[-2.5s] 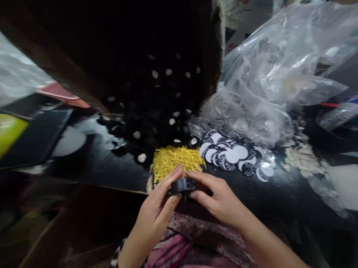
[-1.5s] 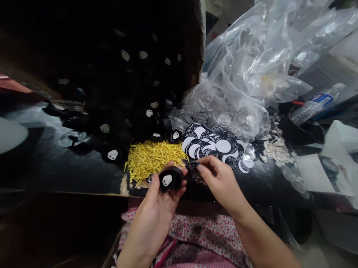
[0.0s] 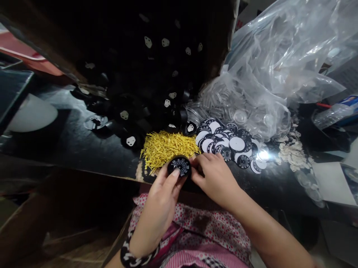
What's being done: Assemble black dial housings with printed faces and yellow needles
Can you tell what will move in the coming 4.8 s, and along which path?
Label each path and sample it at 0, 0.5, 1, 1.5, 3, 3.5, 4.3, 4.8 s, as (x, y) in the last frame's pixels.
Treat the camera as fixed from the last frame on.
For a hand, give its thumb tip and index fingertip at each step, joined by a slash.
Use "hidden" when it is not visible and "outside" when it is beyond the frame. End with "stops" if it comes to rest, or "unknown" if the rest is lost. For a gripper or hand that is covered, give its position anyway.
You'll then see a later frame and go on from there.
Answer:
black dial housing: (179, 167) (186, 166) (191, 168) (191, 173) (214, 162) (229, 208) hidden hidden
printed black dial face: (180, 167) (187, 166) (192, 169) hidden (214, 162) hidden hidden hidden
yellow needle: hidden (188, 172) (192, 174) hidden (214, 163) hidden hidden hidden
clear round cover: hidden hidden hidden hidden (219, 155) (230, 208) hidden hidden
left hand: (177, 167)/(177, 158) (184, 167)/(181, 154) (194, 174)/(192, 162) (196, 178)/(194, 168) (204, 157)/(212, 156) (234, 209)/(230, 184) (114, 180)/(107, 164) unknown
right hand: (191, 165)/(194, 167) (196, 171)/(194, 176) (200, 173)/(200, 180) (201, 177)/(205, 189) (228, 152)/(221, 142) (238, 181)/(240, 201) (190, 195)/(188, 203) (227, 155)/(228, 146)

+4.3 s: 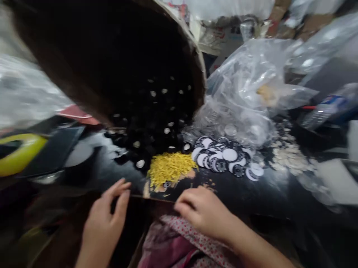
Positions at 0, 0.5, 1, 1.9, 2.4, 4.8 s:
black dial housing: hidden hidden hidden (193, 185) (183, 195) hidden
printed black dial face: hidden (224, 165) (218, 162) (194, 184) (185, 196) hidden
right hand: (185, 202)/(184, 210) (222, 166)/(222, 158) (220, 161)/(217, 160) (198, 177)/(195, 178) (191, 189)/(185, 183) unknown

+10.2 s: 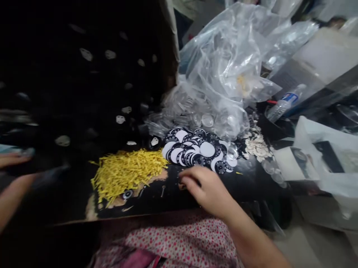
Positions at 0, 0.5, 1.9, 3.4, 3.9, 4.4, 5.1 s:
black dial housing: hidden hidden (175, 186) (156, 194) (164, 192) (171, 191) (165, 182)
printed black dial face: hidden (198, 158) (180, 187) (248, 170) (256, 176) stops
printed black dial face: hidden hidden (222, 167) (222, 167) (220, 167) (213, 169) (185, 177)
right hand: (184, 179)/(178, 175) (204, 154)/(201, 154) (181, 181)/(188, 183) (249, 167)/(246, 164) (217, 166)/(218, 162) (214, 170)/(216, 165) (186, 173)/(180, 171)

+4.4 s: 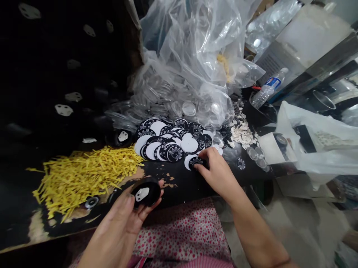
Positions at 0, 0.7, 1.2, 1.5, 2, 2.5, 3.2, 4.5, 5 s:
black dial housing: (145, 194) (133, 185) (139, 194) (103, 219) (82, 212) (105, 195) (128, 187) (132, 188) hidden
printed black dial face: (196, 163) (158, 177) (143, 194) (105, 218) (82, 212) (106, 196) (128, 188) (134, 187) hidden
left hand: (134, 189)/(142, 178) (117, 186)/(131, 173) (141, 198)/(141, 179) (107, 219)/(106, 201) (69, 213)/(77, 191) (99, 198)/(102, 183) (131, 192)/(130, 176) (134, 202)/(131, 181) unknown
right hand: (197, 164)/(199, 158) (159, 172)/(152, 170) (145, 188)/(155, 181) (131, 200)/(121, 197) (118, 185)/(127, 185) (131, 183)/(137, 184) (137, 190)/(138, 195) (141, 189)/(138, 189) (176, 158)/(173, 159)

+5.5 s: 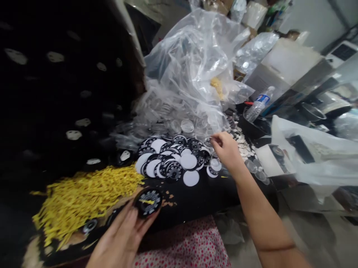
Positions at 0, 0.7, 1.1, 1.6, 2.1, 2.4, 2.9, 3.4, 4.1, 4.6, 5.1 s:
black dial housing: hidden (153, 207) (153, 212) outside hidden hidden hidden hidden hidden hidden hidden
clear round cover: (210, 141) (153, 206) (153, 211) hidden hidden hidden hidden hidden hidden hidden hidden
black dial housing: outside outside outside outside outside (45, 248) (109, 237) (114, 237) (132, 212) (110, 236) (71, 236)
black dial housing: hidden hidden hidden hidden hidden (99, 244) (148, 210) hidden hidden hidden hidden
printed black dial face: hidden hidden hidden hidden hidden hidden hidden (167, 175) (137, 212) (116, 235) (79, 233)
right hand: (208, 143)/(205, 141) (150, 178)/(154, 196) (148, 186)/(158, 201) (141, 203)/(148, 211) (118, 234)/(125, 245) outside/(88, 224) (137, 226)/(138, 188) (168, 176)/(170, 176) (141, 199)/(144, 200) (134, 209)/(130, 209) (138, 191)/(144, 193)

